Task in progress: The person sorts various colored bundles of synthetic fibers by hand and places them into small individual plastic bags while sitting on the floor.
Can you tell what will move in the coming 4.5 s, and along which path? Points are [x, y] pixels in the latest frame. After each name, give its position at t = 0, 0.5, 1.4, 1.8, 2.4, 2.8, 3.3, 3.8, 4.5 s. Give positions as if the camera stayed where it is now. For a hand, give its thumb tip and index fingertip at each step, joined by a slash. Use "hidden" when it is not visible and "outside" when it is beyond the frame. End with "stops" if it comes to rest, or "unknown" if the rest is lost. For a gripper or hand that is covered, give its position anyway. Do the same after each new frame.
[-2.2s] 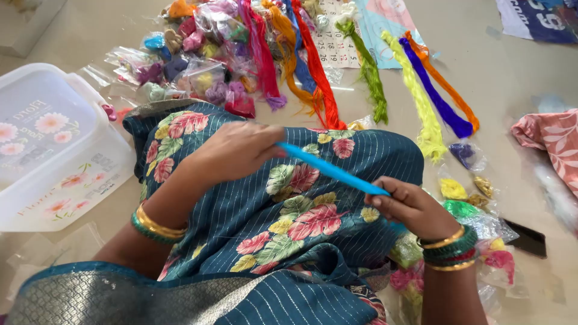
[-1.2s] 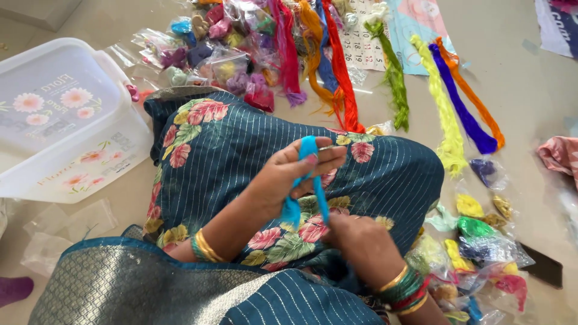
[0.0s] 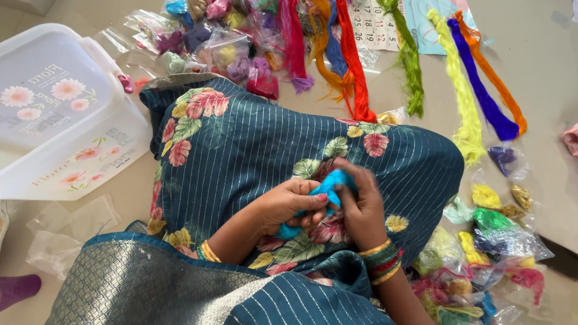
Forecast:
turquoise fiber bundle: [329, 190] [326, 184] [320, 183] [323, 193] [330, 202] [336, 192] [357, 180] [324, 174] [321, 170]
left hand: [326, 197]/[331, 205] [323, 196]/[330, 200] [322, 200]/[313, 197] [313, 204]/[313, 188] [322, 185]/[328, 196] [326, 185]/[327, 184] [330, 196]/[333, 202] [310, 157]/[331, 164] [305, 155]/[330, 155]
right hand: [340, 182]/[340, 162] [331, 204]/[328, 197] [334, 205]/[327, 186] [328, 206]/[323, 187] [340, 197]/[346, 184] [339, 201]/[345, 189] [385, 169]/[390, 159] [328, 193]/[326, 182] [318, 203]/[329, 186]

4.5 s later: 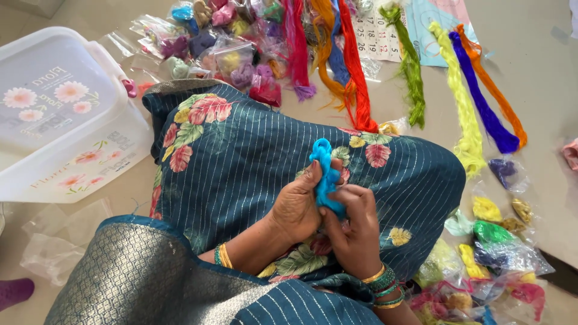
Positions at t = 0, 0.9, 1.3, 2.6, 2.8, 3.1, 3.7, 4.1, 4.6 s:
turquoise fiber bundle: [326, 179] [345, 165] [331, 176] [462, 223] [461, 269] hidden hidden hidden hidden
left hand: [310, 163]/[335, 164] [351, 167]/[352, 162] [347, 163]/[352, 160] [310, 148]/[299, 119] [286, 148]/[271, 119] [289, 143]/[276, 117] [286, 138]/[271, 122] stops
right hand: [322, 211]/[334, 194] [348, 207]/[364, 167] [342, 205]/[342, 195] [487, 212]/[467, 219] [458, 259]/[452, 247] [424, 256]/[425, 248] [385, 246]/[391, 232] [392, 237]/[400, 227] [401, 232]/[409, 227]

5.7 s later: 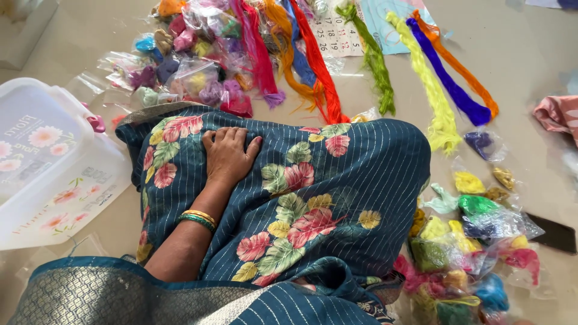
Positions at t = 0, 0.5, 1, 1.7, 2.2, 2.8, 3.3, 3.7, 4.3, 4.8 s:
turquoise fiber bundle: hidden [479, 222] [449, 234] [348, 208] [340, 234] [334, 225] [348, 236] [346, 230] [344, 198] [309, 218]
small clear zip bag: hidden [463, 187] [439, 183] [326, 208] [315, 210] [308, 199] [316, 222] [315, 220] [314, 212] [313, 213]
left hand: [258, 139]/[245, 130] [258, 140]/[244, 129] [272, 148]/[270, 136] [321, 200]/[306, 198] [313, 196]/[307, 190] [304, 239]/[315, 161] [301, 252]/[335, 193] [301, 251]/[335, 196] [304, 244]/[331, 188] [305, 246]/[335, 186]

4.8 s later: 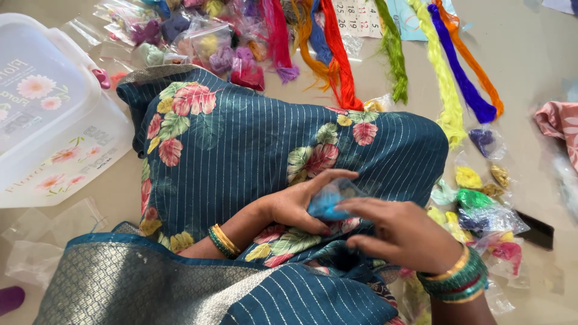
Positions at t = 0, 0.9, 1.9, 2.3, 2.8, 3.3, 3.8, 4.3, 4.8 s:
turquoise fiber bundle: [329, 206] [317, 189] [314, 133] [313, 91] [300, 88] [304, 66] [243, 102] [232, 78] [228, 80]
small clear zip bag: [333, 201] [320, 184] [314, 129] [313, 90] [300, 87] [304, 65] [241, 99] [231, 76] [227, 77]
left hand: [323, 234]/[357, 175] [320, 214]/[337, 166] [316, 109]/[321, 113] [294, 78]/[299, 79] [293, 84]/[291, 78] [302, 81]/[297, 81] [229, 95]/[225, 95] [251, 112]/[260, 100] [273, 133]/[270, 122]
right hand: [351, 243]/[337, 205] [338, 199]/[337, 188] [330, 115]/[334, 113] [329, 79]/[322, 78] [309, 86]/[310, 78] [309, 82]/[308, 77] [301, 143]/[295, 144] [293, 157]/[286, 158] [292, 160]/[287, 160]

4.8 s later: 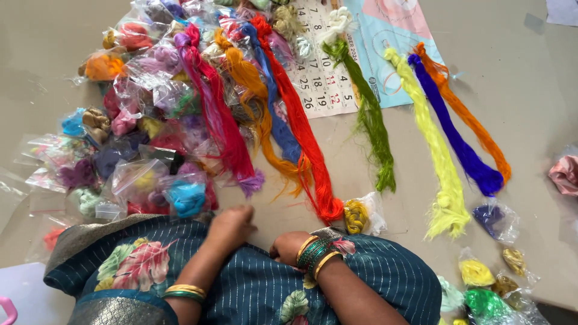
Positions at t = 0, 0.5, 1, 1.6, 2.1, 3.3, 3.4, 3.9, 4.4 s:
olive green fiber bundle: [369, 111] [369, 111] [369, 111] [375, 115] [392, 153] [294, 235] [285, 229] [271, 240] [344, 272]
left hand: [251, 228]/[245, 217] [257, 250]/[253, 227] [253, 242]/[249, 226] [249, 242]/[246, 226] [251, 242]/[248, 224] [289, 236]/[293, 222] [290, 236]/[296, 218] [245, 208]/[262, 210] [182, 254]/[202, 253]
right hand: [276, 263]/[272, 259] [299, 207]/[295, 194] [347, 138]/[396, 132] [405, 141]/[406, 139] [398, 144]/[406, 129] [306, 221]/[297, 204] [294, 227]/[286, 212] [293, 229]/[288, 218] [534, 243]/[512, 223]

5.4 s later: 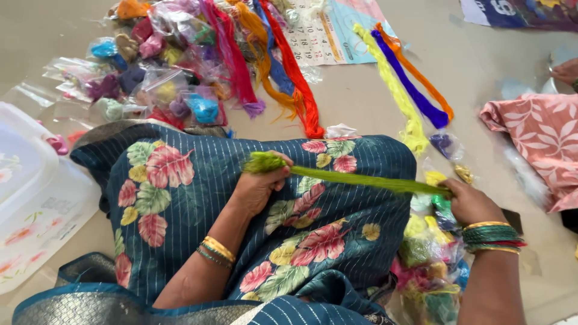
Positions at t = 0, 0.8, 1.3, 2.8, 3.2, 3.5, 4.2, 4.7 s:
olive green fiber bundle: [348, 178] [334, 167] [329, 170] [344, 176] [325, 165] [350, 176] [328, 157] [333, 168]
left hand: [285, 167]/[284, 161] [278, 157]/[277, 154] [282, 158]/[283, 153] [270, 150]/[284, 151] [252, 146]/[266, 150] [238, 143]/[252, 149] [265, 153]/[267, 141] [274, 157]/[274, 143]
right hand: [447, 200]/[434, 183] [421, 179]/[409, 165] [389, 174]/[389, 149] [294, 172]/[296, 173] [352, 176]/[342, 169] [463, 200]/[450, 187] [365, 164]/[351, 151] [408, 175]/[410, 154]

